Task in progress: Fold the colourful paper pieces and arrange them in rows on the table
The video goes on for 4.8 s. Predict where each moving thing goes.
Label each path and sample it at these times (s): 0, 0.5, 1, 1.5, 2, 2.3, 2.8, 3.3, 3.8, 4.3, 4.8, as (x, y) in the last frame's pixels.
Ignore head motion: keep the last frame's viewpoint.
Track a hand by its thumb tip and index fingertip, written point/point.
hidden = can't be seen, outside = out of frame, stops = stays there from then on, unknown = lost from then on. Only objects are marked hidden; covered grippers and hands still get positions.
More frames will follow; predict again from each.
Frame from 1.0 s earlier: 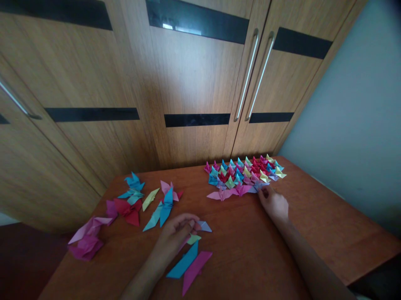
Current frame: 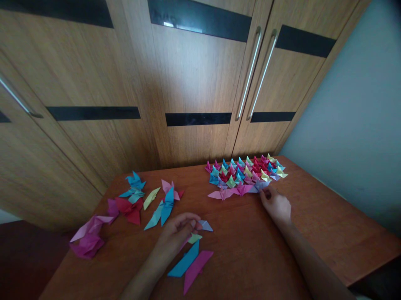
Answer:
blue paper crane: (168, 206) (168, 206) (168, 206) (167, 205) (168, 208) (175, 206) (184, 211) (188, 215) (190, 215) (191, 218) (191, 220)
left hand: (196, 222)/(200, 221) (195, 220)/(198, 219) (182, 212)/(186, 209) (165, 206)/(164, 201) (163, 208)/(165, 205) (167, 207)/(170, 205) (178, 214)/(185, 214) (184, 213)/(184, 207) (186, 217)/(189, 218) (187, 219)/(192, 222) (190, 222)/(195, 227)
right hand: (262, 192)/(264, 192) (230, 211)/(230, 215) (204, 216)/(205, 222) (199, 216)/(201, 221) (202, 218)/(201, 223) (202, 215)/(199, 214) (193, 219)/(190, 209) (200, 220)/(197, 222) (200, 213)/(199, 215) (201, 218)/(197, 217) (198, 221)/(195, 226)

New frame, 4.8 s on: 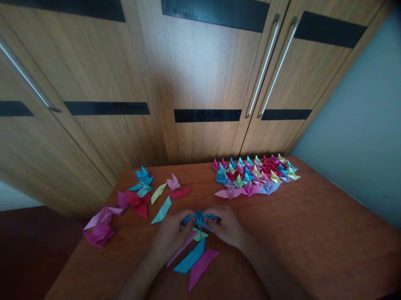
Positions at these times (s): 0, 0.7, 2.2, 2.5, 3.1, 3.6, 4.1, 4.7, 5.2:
blue paper crane: (199, 218) (201, 218) (203, 227) (203, 227) (202, 216) (200, 207) (210, 203) (294, 195) (286, 186)
left hand: (197, 219)/(202, 224) (195, 217)/(199, 225) (196, 231)/(196, 244) (193, 234)/(196, 247) (189, 219)/(191, 234) (196, 214)/(198, 228) (190, 207)/(195, 221) (192, 208)/(198, 221) (191, 208)/(199, 219)
right hand: (205, 219)/(201, 223) (211, 213)/(209, 220) (216, 227)/(213, 236) (221, 217)/(217, 230) (222, 198)/(226, 215) (206, 212)/(207, 217) (218, 208)/(218, 213) (299, 203)/(300, 203) (288, 192)/(290, 195)

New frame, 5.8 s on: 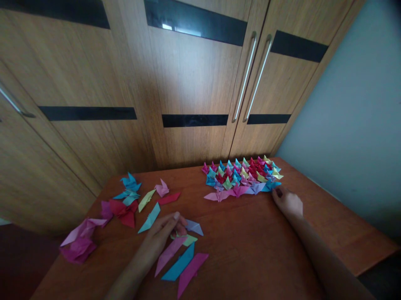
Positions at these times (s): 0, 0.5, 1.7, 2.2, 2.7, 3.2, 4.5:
light pink paper crane: (162, 188) (162, 188) (162, 188) (167, 190) (190, 213) (191, 218) (192, 217)
left hand: (180, 213)/(186, 226) (179, 214)/(186, 226) (165, 206)/(162, 194) (164, 198)/(167, 194) (180, 216)/(173, 226) (184, 219)/(188, 218) (188, 215)/(192, 226)
right hand: (273, 191)/(275, 192) (274, 191)/(276, 192) (193, 219)/(193, 225) (196, 215)/(198, 224) (206, 205)/(200, 209) (199, 215)/(197, 212) (201, 211)/(198, 221)

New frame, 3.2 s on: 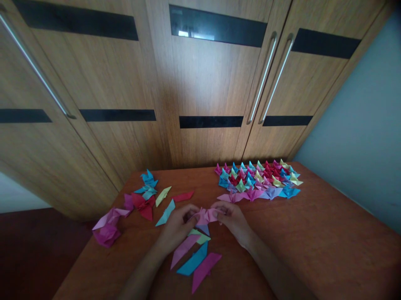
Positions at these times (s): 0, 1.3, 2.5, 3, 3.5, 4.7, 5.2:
left hand: (199, 216)/(202, 216) (203, 212)/(206, 223) (205, 217)/(203, 223) (207, 225)/(207, 228) (204, 233)/(206, 237) (206, 221)/(208, 229) (203, 216)/(205, 227)
right hand: (213, 213)/(211, 211) (215, 210)/(213, 219) (214, 217)/(214, 224) (213, 225)/(213, 229) (220, 225)/(219, 232) (215, 214)/(213, 218) (220, 210)/(220, 221)

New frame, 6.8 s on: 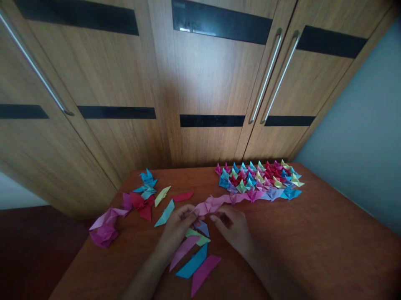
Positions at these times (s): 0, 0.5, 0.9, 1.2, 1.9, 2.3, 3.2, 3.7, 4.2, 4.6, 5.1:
light pink paper crane: (210, 206) (223, 199) (299, 181) (320, 196) (310, 192) stops
magenta paper crane: (105, 236) (105, 236) (105, 236) (105, 236) (105, 236) (105, 236) (105, 236) (103, 236) (140, 238) (147, 242) (148, 245)
light pink paper crane: (108, 217) (108, 217) (108, 217) (108, 217) (108, 217) (108, 217) (108, 217) (107, 218) (152, 210) (163, 215) (163, 215)
red paper crane: (143, 206) (143, 206) (143, 206) (143, 206) (143, 206) (143, 206) (143, 206) (143, 206) (164, 204) (176, 201) (176, 201)
yellow folded paper piece: (162, 196) (162, 196) (162, 196) (162, 196) (162, 196) (162, 196) (162, 196) (162, 196) (167, 191) (169, 189) (169, 189)
left hand: (202, 210)/(203, 217) (203, 211)/(206, 219) (203, 212)/(207, 219) (203, 212)/(206, 219) (203, 212)/(207, 220) (203, 213)/(206, 220) (199, 215)/(202, 213) (103, 206)/(100, 201) (153, 206)/(154, 200) (151, 221)/(157, 209) (145, 241)/(144, 240)
right hand: (214, 216)/(216, 220) (226, 204)/(228, 211) (303, 189)/(303, 188) (324, 201)/(326, 201) (309, 195)/(313, 196) (309, 195)/(312, 195) (260, 217)/(257, 216) (216, 216)/(213, 218) stops

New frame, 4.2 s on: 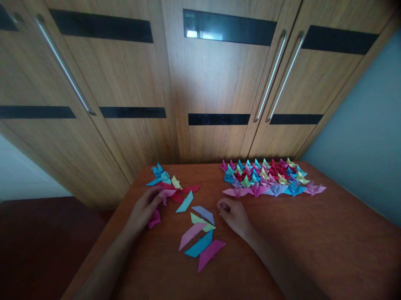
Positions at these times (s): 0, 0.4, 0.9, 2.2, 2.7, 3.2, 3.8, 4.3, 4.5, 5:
magenta paper crane: (154, 219) (160, 222) (161, 225) (217, 201) (217, 208) (219, 208) (217, 204) (218, 198) (220, 199) (258, 187)
light pink paper crane: (164, 195) (174, 197) stops
red paper crane: (174, 193) (185, 190) stops
left hand: (165, 193)/(165, 189) (163, 205)/(168, 196) (158, 222)/(157, 222) (207, 200)/(211, 197) (213, 210)/(213, 218) (214, 208)/(214, 214) (206, 204)/(203, 214) (213, 202)/(211, 212) (218, 207)/(218, 215) (212, 202)/(215, 210)
right hand: (221, 207)/(218, 209) (221, 208)/(218, 210) (221, 208)/(218, 211) (225, 203)/(222, 205) (221, 209)/(217, 211) (228, 206)/(227, 213) (234, 197)/(236, 210) (226, 206)/(226, 206) (226, 205)/(224, 208) (264, 195)/(264, 195)

